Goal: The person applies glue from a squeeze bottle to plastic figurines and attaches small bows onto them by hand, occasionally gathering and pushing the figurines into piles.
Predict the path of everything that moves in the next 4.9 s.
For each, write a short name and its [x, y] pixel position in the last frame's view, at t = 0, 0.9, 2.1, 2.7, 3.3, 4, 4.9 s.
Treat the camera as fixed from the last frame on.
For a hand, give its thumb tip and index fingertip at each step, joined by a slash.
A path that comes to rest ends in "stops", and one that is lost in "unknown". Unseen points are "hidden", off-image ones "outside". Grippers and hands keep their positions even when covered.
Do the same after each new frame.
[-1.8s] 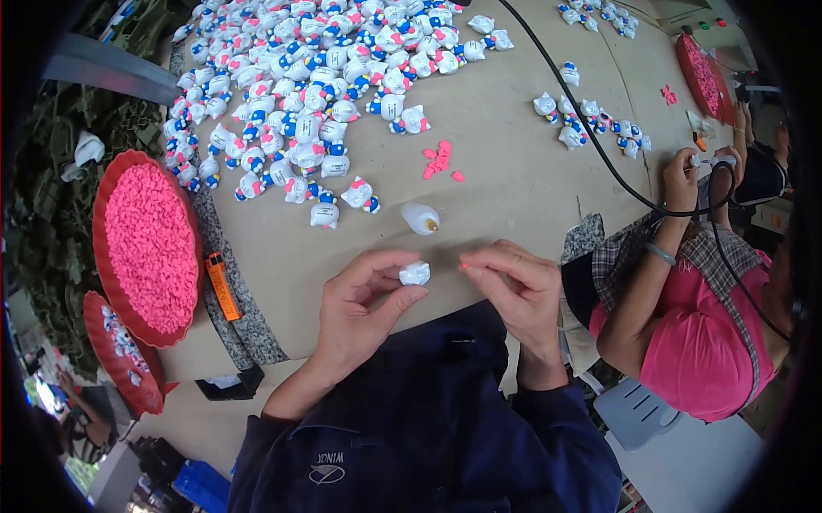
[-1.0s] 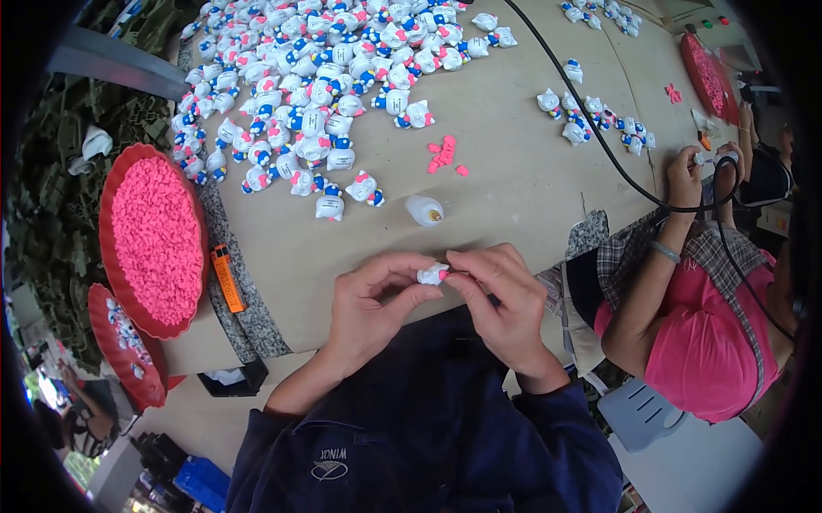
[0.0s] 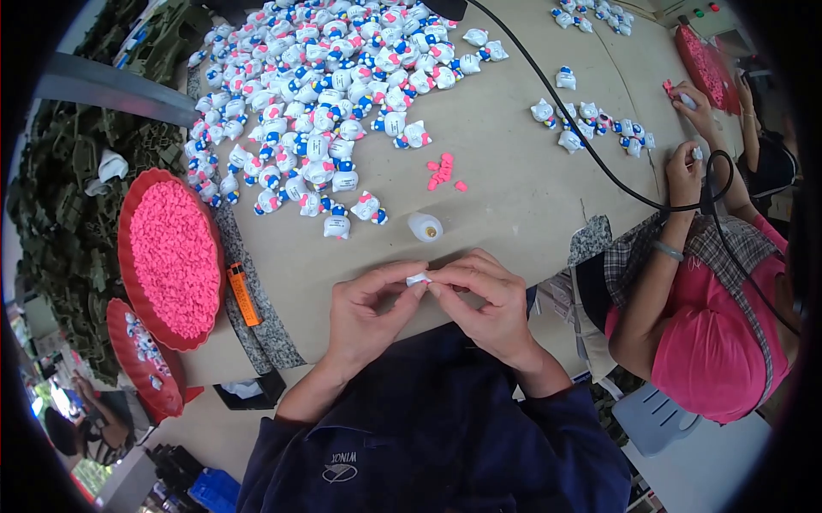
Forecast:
glue squeeze bottle: [425, 227] [539, 232] [523, 289] [515, 286] [444, 221] [436, 221] [436, 221]
white and blue cat figurine: [417, 280] hidden [397, 201] stops
white and blue cat figurine: [543, 113] [544, 109] [441, 247] [436, 246] [415, 278] [435, 275] [410, 243]
small pink bow: [428, 280] hidden [410, 201] stops
small pink bow: [461, 186] [461, 186] [461, 186] [461, 186] [461, 186] [462, 275] [419, 246]
left hand: [417, 289]/[422, 264] [537, 117]/[531, 98] [441, 265]/[437, 233] [438, 263]/[432, 233] [419, 295]/[408, 265] [434, 295]/[432, 262] [411, 263]/[408, 230]
right hand: [437, 287]/[435, 274] [515, 240]/[535, 206] [495, 294]/[509, 260] [490, 293]/[506, 260] [449, 240]/[454, 207] [469, 272]/[473, 255] [455, 260]/[468, 241]

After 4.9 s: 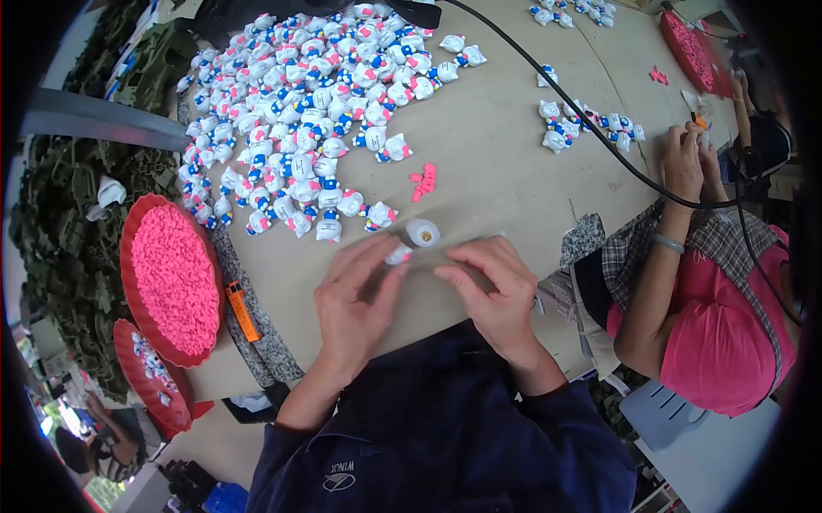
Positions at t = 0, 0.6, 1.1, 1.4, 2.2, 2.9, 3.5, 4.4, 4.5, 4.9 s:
glue squeeze bottle: [421, 232] [525, 258] [530, 294] [501, 312] [495, 304] [499, 269] [416, 236] stops
white and blue cat figurine: [398, 255] [390, 250] [383, 246] stops
white and blue cat figurine: [556, 139] [560, 143] [440, 265] [406, 281] [416, 278] [410, 282] [404, 290] [421, 292] [427, 291] [431, 292]
small pink bow: hidden hidden hidden hidden hidden hidden hidden [459, 259] [456, 275] [439, 281]
left hand: [402, 274]/[395, 243] [557, 150]/[558, 131] [449, 276]/[454, 248] [425, 296]/[413, 266] [433, 292]/[422, 265] [423, 300]/[414, 267] [413, 307]/[407, 274] [427, 310]/[424, 275] [432, 310]/[428, 274] [441, 309]/[430, 278]
right hand: [444, 270]/[455, 250] [505, 266]/[526, 238] [505, 304]/[526, 266] [473, 326]/[489, 285] [473, 315]/[483, 282] [477, 288]/[486, 250] [449, 202]/[448, 186] [468, 263]/[464, 250] [465, 279]/[460, 268] [456, 293]/[447, 279]

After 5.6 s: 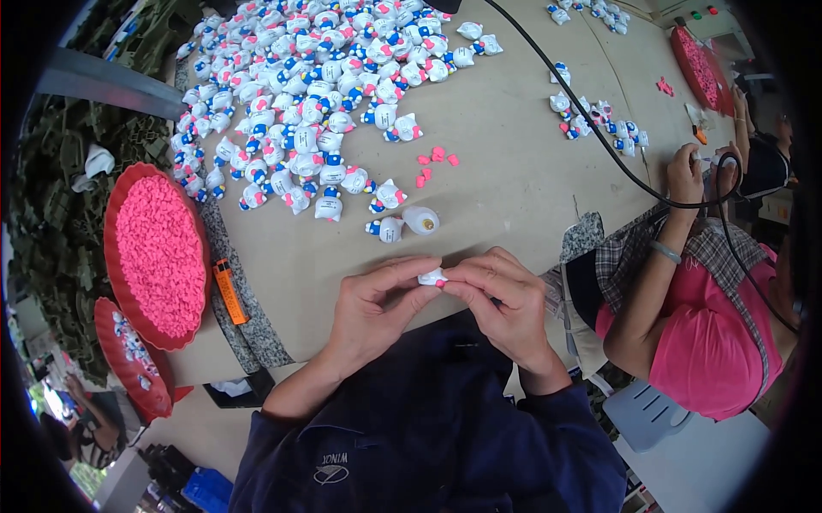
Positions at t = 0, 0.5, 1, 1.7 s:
glue squeeze bottle: [420, 219] [420, 219] [511, 238] [562, 259]
white and blue cat figurine: [432, 277] [406, 261] [381, 141] [381, 141]
white and blue cat figurine: [560, 104] [560, 104] [560, 104] [522, 238]
small pink bow: [441, 282] [415, 266] hidden hidden
left hand: [433, 295]/[436, 259] [403, 274]/[400, 237] [524, 128]/[522, 110] [483, 221]/[496, 208]
right hand: [453, 285]/[453, 271] [445, 274]/[453, 253] [481, 245]/[502, 217] [545, 265]/[554, 228]

